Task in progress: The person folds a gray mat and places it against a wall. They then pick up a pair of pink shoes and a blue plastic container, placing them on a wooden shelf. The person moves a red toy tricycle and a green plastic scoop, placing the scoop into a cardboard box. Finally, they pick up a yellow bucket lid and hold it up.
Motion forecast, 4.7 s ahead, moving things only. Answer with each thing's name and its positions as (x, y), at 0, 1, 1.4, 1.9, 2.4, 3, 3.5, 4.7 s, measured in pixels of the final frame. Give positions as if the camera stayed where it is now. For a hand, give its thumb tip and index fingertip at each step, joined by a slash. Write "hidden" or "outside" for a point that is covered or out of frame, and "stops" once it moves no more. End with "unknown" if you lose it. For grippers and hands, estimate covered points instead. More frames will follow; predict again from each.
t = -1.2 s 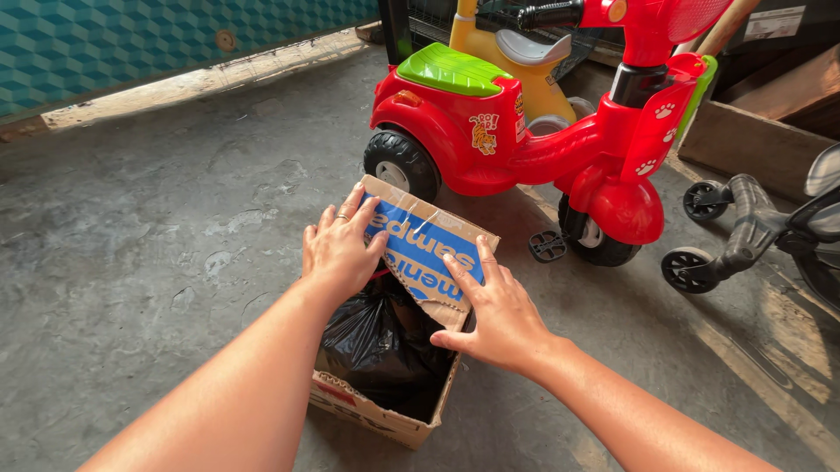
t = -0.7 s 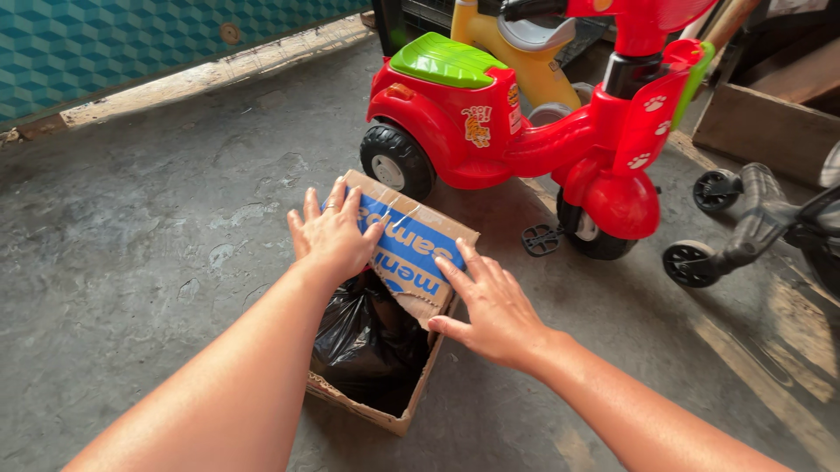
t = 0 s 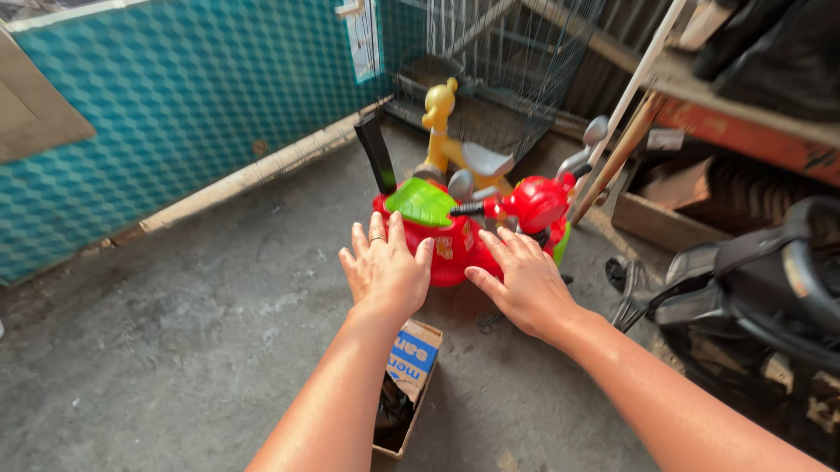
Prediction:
left hand: (426, 241)/(390, 213) outside outside outside unknown
right hand: (469, 274)/(486, 230) outside outside unknown

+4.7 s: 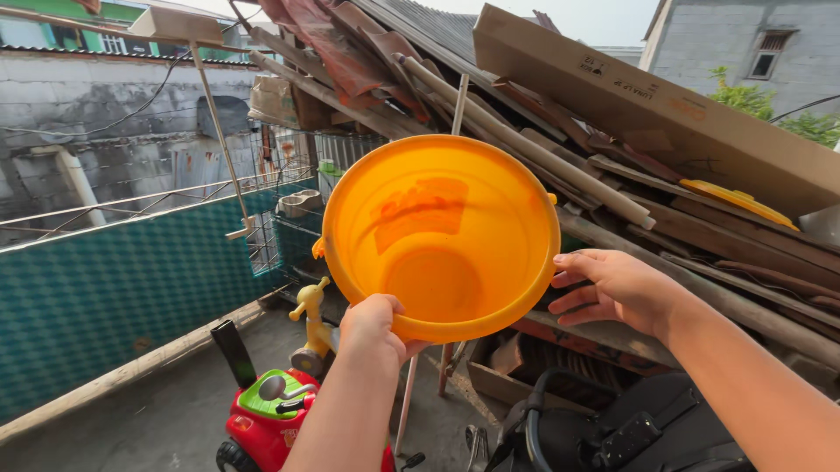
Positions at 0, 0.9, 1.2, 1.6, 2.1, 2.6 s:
yellow plastic bucket: (440, 239) outside outside outside outside (63, 160)
left hand: (396, 306)/(388, 290) outside outside outside outside outside
right hand: (559, 255)/(551, 268) (172, 338)/(173, 308) (54, 334)/(53, 324) (17, 336)/(42, 316) (18, 195)/(12, 182) (113, 184)/(101, 173)

